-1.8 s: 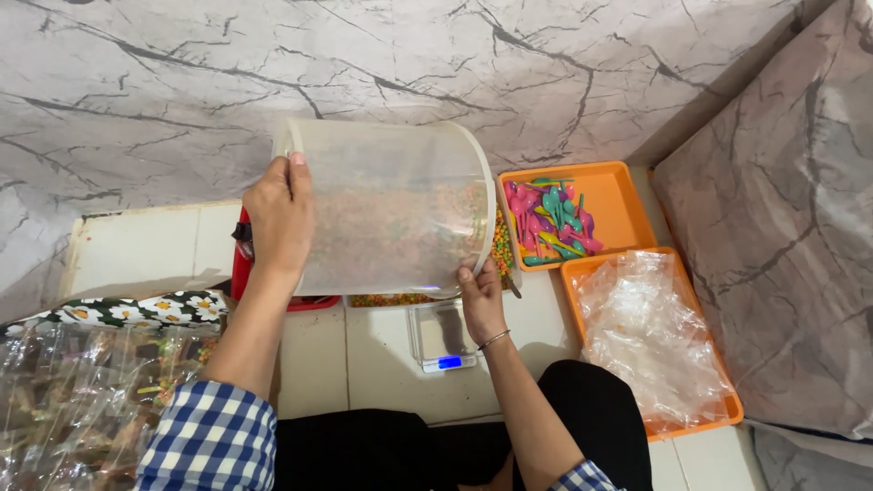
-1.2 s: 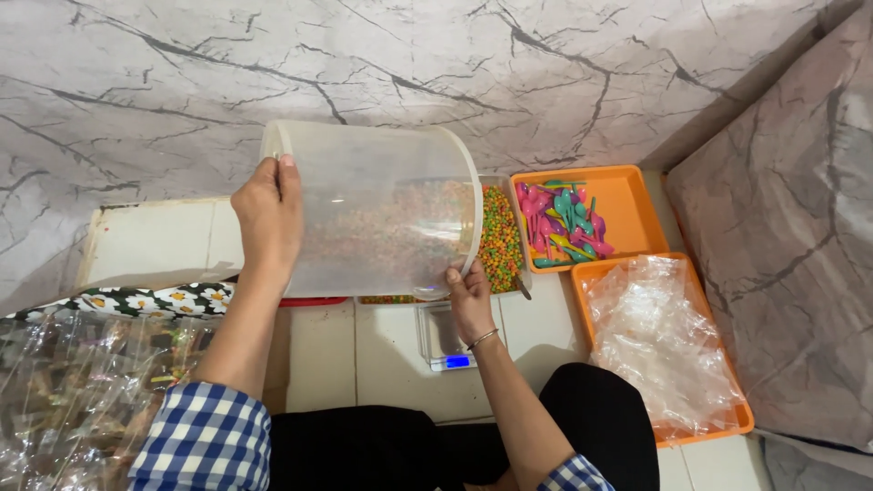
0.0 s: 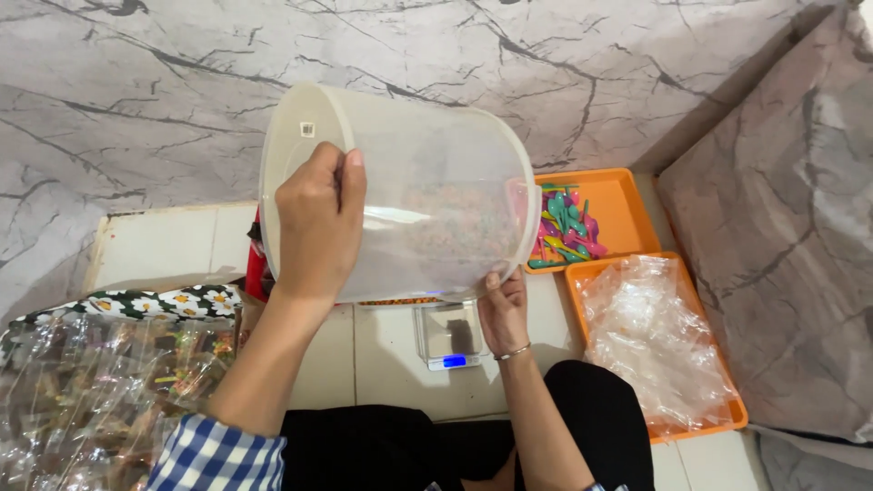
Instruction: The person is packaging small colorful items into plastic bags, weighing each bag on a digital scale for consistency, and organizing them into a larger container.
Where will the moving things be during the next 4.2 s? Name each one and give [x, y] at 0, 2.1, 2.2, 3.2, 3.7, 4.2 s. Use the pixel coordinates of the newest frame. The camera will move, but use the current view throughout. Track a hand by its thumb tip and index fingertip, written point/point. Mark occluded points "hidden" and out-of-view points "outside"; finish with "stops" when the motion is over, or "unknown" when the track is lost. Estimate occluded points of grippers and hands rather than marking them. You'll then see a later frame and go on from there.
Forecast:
large translucent plastic bucket: [398, 198] outside outside outside stops
right hand: [492, 279]/[497, 267] outside outside outside outside outside

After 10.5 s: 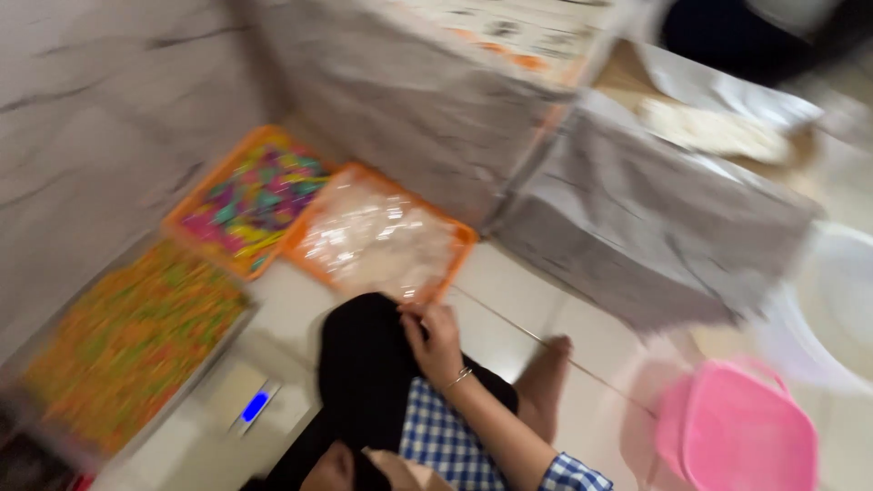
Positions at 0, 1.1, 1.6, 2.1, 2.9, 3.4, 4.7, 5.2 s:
small clear plastic bag: hidden hidden [397, 239] [368, 231] outside [228, 486] [255, 375] [235, 329]
right hand: [406, 323]/[402, 314] [375, 283]/[392, 240] [382, 241]/[403, 215] [384, 245]/[393, 250] [275, 477]/[263, 445] [258, 478]/[247, 471] [271, 334]/[281, 343] [310, 234]/[313, 221]

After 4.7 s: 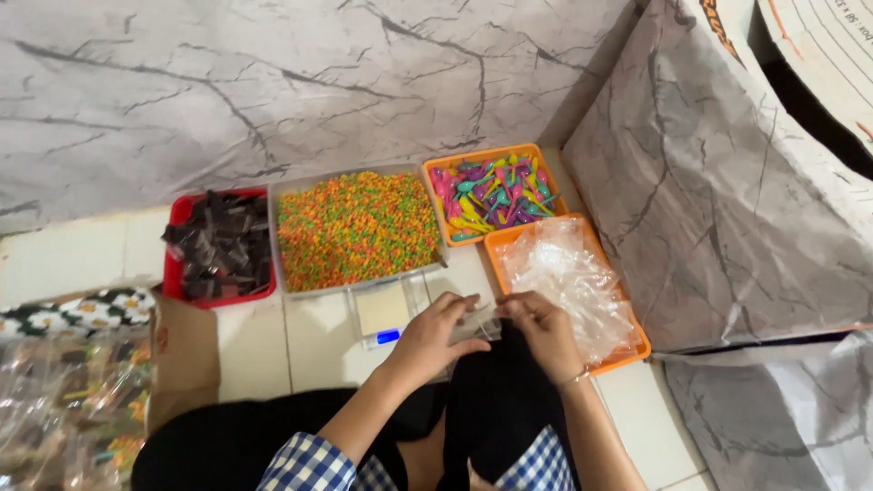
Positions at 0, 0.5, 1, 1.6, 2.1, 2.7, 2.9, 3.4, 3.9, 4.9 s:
small clear plastic bag: [477, 322] [471, 277] [473, 268] [470, 256] [469, 256] [459, 267] [445, 282] [374, 314] [338, 285] [348, 253]
small teal plastic spoon: hidden hidden hidden hidden [473, 234] [482, 244] [463, 265] [372, 316] [333, 291] [340, 258]
metal scooping spoon: [441, 261] [441, 261] [441, 261] [441, 261] [441, 261] [441, 261] [441, 261] [441, 261] [441, 261] [422, 247]
left hand: [491, 349]/[479, 300] [483, 298]/[474, 253] [486, 290]/[476, 245] [485, 278]/[472, 235] [484, 277]/[470, 235] [478, 289]/[459, 240] [468, 303]/[449, 251] [390, 325]/[366, 284] [362, 295]/[327, 260] [359, 269]/[336, 235]
right hand: [507, 304]/[501, 314] [518, 244]/[525, 236] [484, 225]/[499, 198] [472, 222]/[481, 215] [474, 240]/[483, 225] [492, 246]/[486, 242] [482, 269]/[467, 260] [451, 247]/[442, 241] [444, 253]/[450, 249] [430, 271]/[428, 262]

